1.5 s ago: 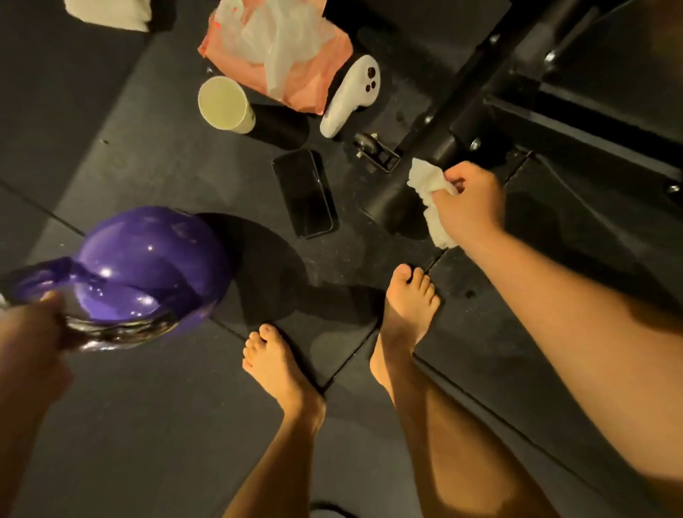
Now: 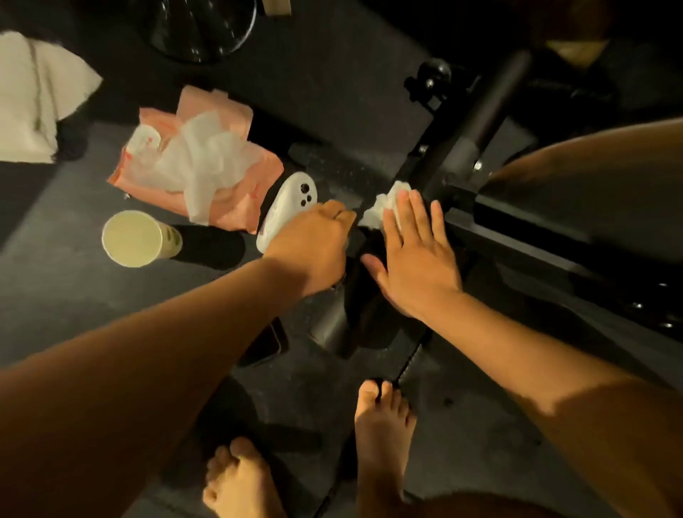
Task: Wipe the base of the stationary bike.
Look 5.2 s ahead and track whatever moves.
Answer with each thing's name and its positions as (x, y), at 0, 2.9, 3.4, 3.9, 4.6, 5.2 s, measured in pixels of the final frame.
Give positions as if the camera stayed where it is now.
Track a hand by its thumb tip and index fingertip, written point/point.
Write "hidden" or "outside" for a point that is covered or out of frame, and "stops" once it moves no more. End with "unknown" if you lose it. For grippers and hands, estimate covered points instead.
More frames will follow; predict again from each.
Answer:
white wet wipe: (386, 207) (488, 72) (426, 173) (370, 242) (390, 299) (403, 241)
left hand: (337, 250)/(346, 221) (497, 122)/(518, 79) (413, 227)/(409, 181) (382, 308)/(377, 266) (379, 280)/(374, 245) (367, 266)/(375, 236)

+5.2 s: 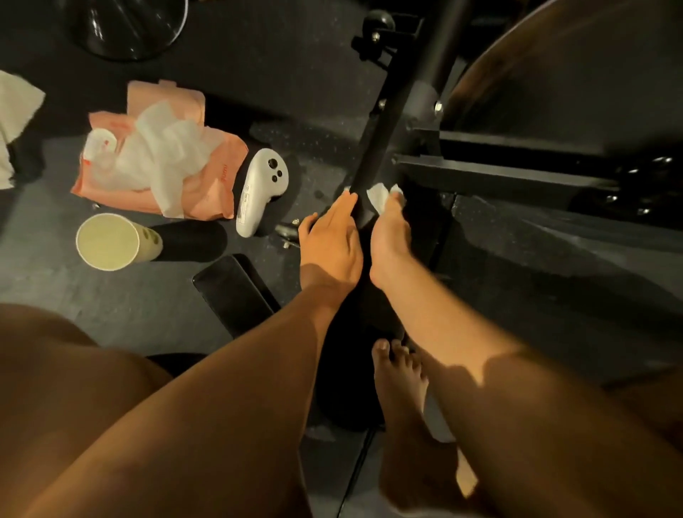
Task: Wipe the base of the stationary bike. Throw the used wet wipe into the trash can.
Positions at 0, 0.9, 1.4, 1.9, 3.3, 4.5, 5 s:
white wet wipe: (381, 197) (361, 131) (399, 63) (433, 23) (387, 239) hidden hidden
left hand: (348, 224)/(351, 196) (380, 227)/(354, 183) (378, 226)/(350, 181) (379, 222)/(345, 175) (347, 215)/(346, 197) unknown
right hand: (397, 198)/(378, 214) (360, 151)/(353, 124) (368, 119)/(397, 80) (363, 60)/(421, 32) (381, 255)/(387, 237) (332, 222)/(323, 195) unknown

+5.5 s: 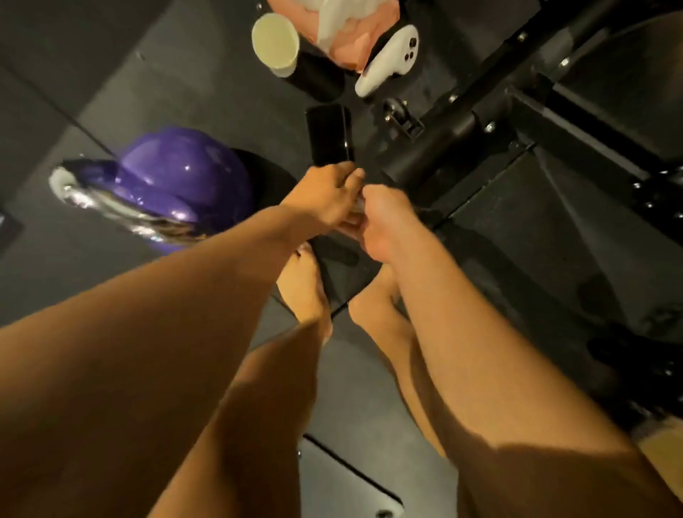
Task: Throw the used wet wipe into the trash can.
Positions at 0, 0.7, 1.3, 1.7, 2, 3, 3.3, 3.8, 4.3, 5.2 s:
white wet wipe: (360, 203) hidden hidden hidden hidden outside outside outside outside outside

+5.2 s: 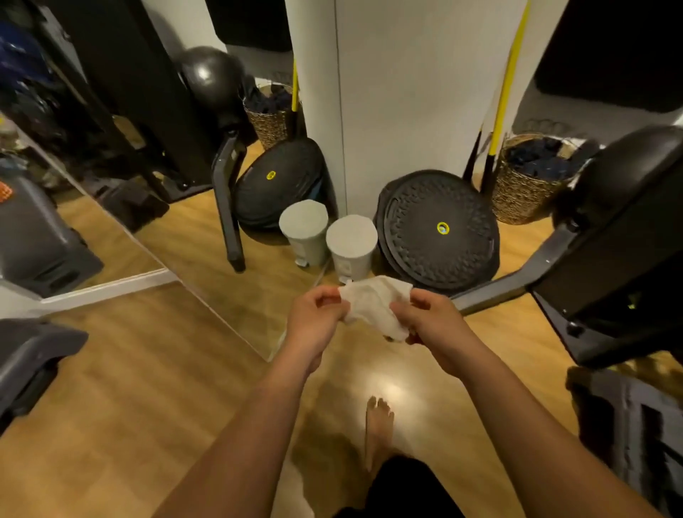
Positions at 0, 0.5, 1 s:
white wet wipe: (376, 304) (358, 187) (353, 189)
left hand: (349, 306)/(347, 291) (337, 181)/(336, 178) (336, 189)/(336, 187)
right hand: (392, 305)/(388, 307) (374, 186)/(372, 188) (362, 195)/(363, 192)

